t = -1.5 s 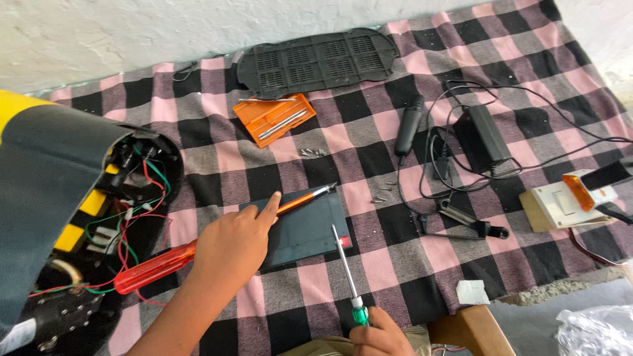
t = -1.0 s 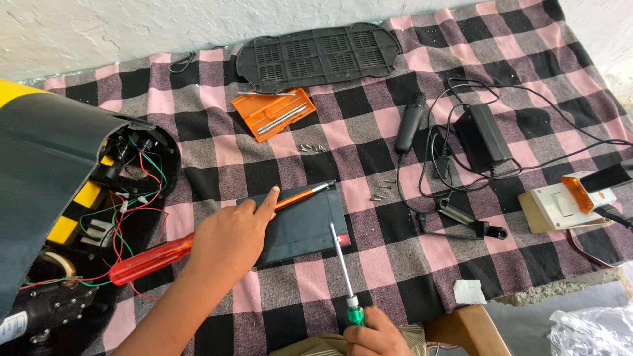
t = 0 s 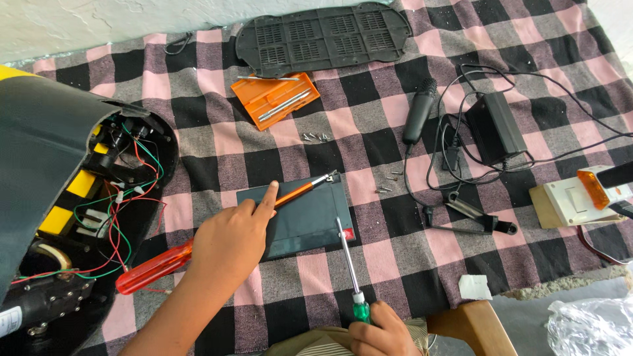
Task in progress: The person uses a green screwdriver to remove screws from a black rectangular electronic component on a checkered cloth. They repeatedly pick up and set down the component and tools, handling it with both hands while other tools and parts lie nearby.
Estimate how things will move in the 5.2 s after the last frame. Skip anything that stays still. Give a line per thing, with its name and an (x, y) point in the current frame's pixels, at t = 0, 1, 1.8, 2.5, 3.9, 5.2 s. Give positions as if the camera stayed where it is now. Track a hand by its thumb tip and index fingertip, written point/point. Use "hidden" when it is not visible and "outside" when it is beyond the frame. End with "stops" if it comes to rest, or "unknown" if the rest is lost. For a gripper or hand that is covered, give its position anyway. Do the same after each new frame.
green-handled screwdriver: (358, 295) (338, 249) (395, 217) (373, 174) stops
long red-handled screwdriver: (232, 228) (230, 233) (152, 288) (212, 258) (209, 232) (209, 232)
black rectangular battery: (296, 217) (296, 217) (296, 217) (296, 217) (296, 217) (290, 191)
left hand: (271, 217)/(274, 186) (270, 223)/(273, 193) (169, 301)/(130, 260) (226, 272)/(211, 235) (269, 281)/(260, 238) (272, 270)/(261, 227)
right hand: (354, 351)/(360, 347) (341, 313)/(339, 300) (372, 260)/(382, 249) (375, 263)/(397, 245) (330, 279)/(356, 240) (311, 264)/(308, 218)

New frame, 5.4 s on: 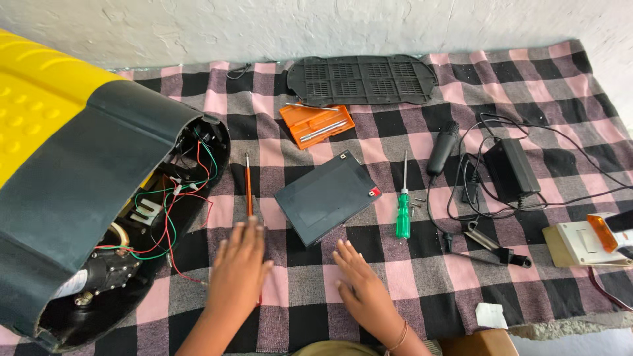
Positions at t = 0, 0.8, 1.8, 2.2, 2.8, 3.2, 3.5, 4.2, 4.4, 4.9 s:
green-handled screwdriver: (405, 193) (398, 200) (413, 177) (417, 182) (426, 182) (422, 186) (415, 184) (418, 180) stops
left hand: (276, 260)/(261, 221) (245, 255)/(243, 234) (250, 255)/(243, 235) (249, 253)/(245, 236) stops
right hand: (338, 282)/(332, 247) (392, 250)/(392, 230) (407, 227)/(438, 206) (416, 229)/(429, 213) (415, 232)/(441, 208) (424, 231)/(424, 211) (407, 237)/(402, 220) (421, 221)/(428, 212) (422, 222)/(429, 212) (430, 218)/(431, 210)

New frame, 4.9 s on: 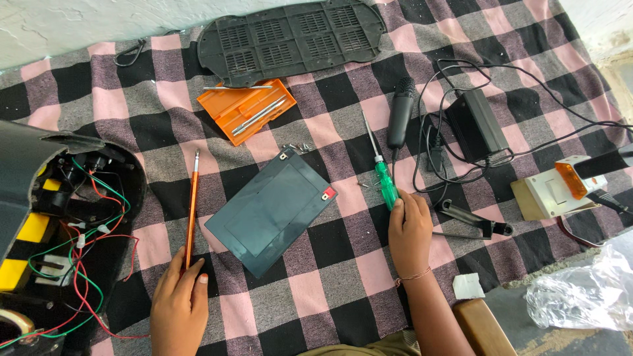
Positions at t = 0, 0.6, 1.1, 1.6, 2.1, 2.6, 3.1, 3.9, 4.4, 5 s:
green-handled screwdriver: (380, 161) (387, 168) (282, 330) (287, 349) (284, 355) (282, 353) outside outside (273, 355) (341, 294)
long red-handled screwdriver: (190, 245) (189, 247) (180, 270) stops
left hand: (205, 277)/(199, 263) (189, 285)/(179, 266) (277, 350)/(275, 326) outside outside outside outside/(267, 355) outside/(266, 355) outside/(268, 353) (246, 324)/(250, 317)
right hand: (399, 201)/(399, 191) (393, 202)/(405, 197) (326, 351)/(334, 321) (331, 354)/(342, 320) outside/(332, 327) outside/(335, 324) outside/(335, 324) outside/(330, 330) outside/(328, 331) (384, 326)/(358, 305)

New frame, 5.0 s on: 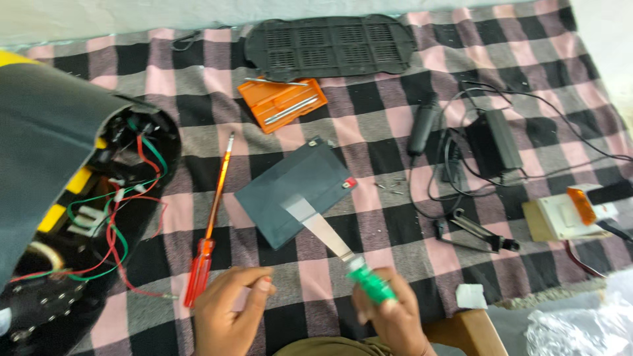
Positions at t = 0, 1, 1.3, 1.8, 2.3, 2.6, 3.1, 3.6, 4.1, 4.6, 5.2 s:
green-handled screwdriver: (353, 261) (411, 173) (404, 172) (387, 168) (387, 168) (389, 167) (391, 167) (391, 165) (388, 172) stops
long red-handled screwdriver: (212, 221) (213, 215) (208, 212) (211, 213) (212, 211) (215, 211) (216, 222) (217, 225) (212, 221) (241, 220) (234, 219)
black and metal bracket: (475, 232) (475, 232) (475, 232) (485, 240) (478, 243) stops
left hand: (263, 278)/(267, 272) (233, 238)/(222, 216) (237, 247)/(228, 222) (239, 246)/(231, 222) (241, 246)/(233, 222) (244, 245)/(236, 219) (223, 244)/(211, 216) (228, 242)/(216, 217) (223, 241)/(209, 215) (238, 245)/(233, 218) (231, 241)/(228, 212)
right hand: (388, 300)/(365, 282) (393, 222)/(395, 205) (391, 216)/(411, 194) (414, 210)/(438, 194) (436, 198)/(448, 182) (390, 204)/(398, 188) (412, 199)/(419, 185) (423, 208)/(414, 193) (419, 208)/(408, 198) (415, 209)/(404, 198) (400, 205)/(407, 189)

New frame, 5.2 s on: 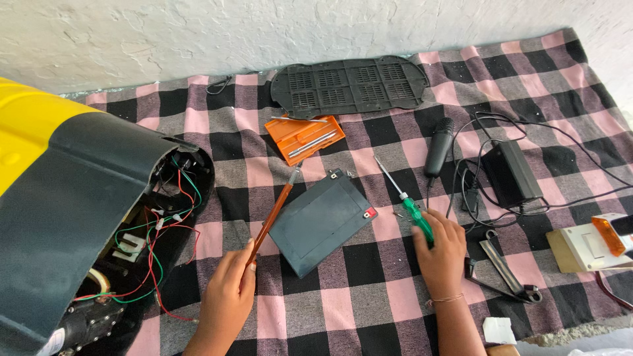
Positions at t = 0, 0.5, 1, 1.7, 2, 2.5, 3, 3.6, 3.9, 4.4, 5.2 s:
green-handled screwdriver: (405, 198) (414, 250) (422, 263) (408, 218) (387, 209) (385, 172) (364, 176) stops
long red-handled screwdriver: (257, 244) (259, 242) (258, 242) (257, 241) (258, 239) (234, 241) (235, 239) (235, 244) (231, 241) (237, 243) (240, 241)
black oval vented cover: (349, 86) (349, 86) (349, 86) (349, 86) (349, 86) (349, 86) (343, 85) (345, 107) (339, 114) stops
left hand: (254, 266)/(251, 238) (255, 265)/(252, 235) (256, 265)/(252, 234) (256, 264)/(251, 235) (257, 263)/(251, 232) (241, 260)/(227, 234) (241, 264)/(231, 226) (251, 262)/(233, 225) (250, 262)/(232, 233) (252, 266)/(238, 233) (255, 263)/(243, 231)
right hand: (417, 230)/(423, 215) (439, 277)/(443, 260) (448, 293)/(452, 276) (431, 246)/(432, 229) (411, 234)/(412, 215) (409, 205)/(415, 186) (355, 123)/(353, 99) (359, 122)/(353, 112) (274, 275)/(280, 217) outside/(261, 347) (323, 286)/(323, 240)

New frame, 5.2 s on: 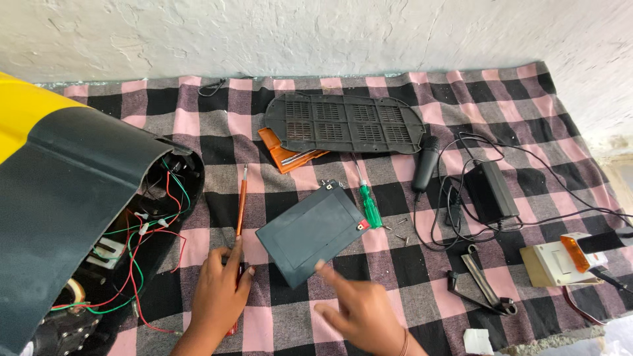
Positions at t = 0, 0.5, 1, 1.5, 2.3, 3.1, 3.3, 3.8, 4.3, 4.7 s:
left hand: (252, 270)/(240, 237) (252, 271)/(240, 239) (253, 269)/(241, 237) (253, 270)/(241, 237) (254, 269)/(243, 236) (252, 266)/(241, 236) (252, 267)/(243, 236) (251, 267)/(241, 242) (249, 225)/(242, 201) (264, 260)/(251, 228)
right hand: (328, 295)/(329, 248) (328, 274)/(338, 245) (334, 234)/(360, 197) (312, 327)/(290, 286) (322, 280)/(346, 234) (285, 322)/(287, 274) (257, 283)/(285, 213) (314, 310)/(313, 292) (366, 223)/(364, 204) (293, 300)/(326, 259)

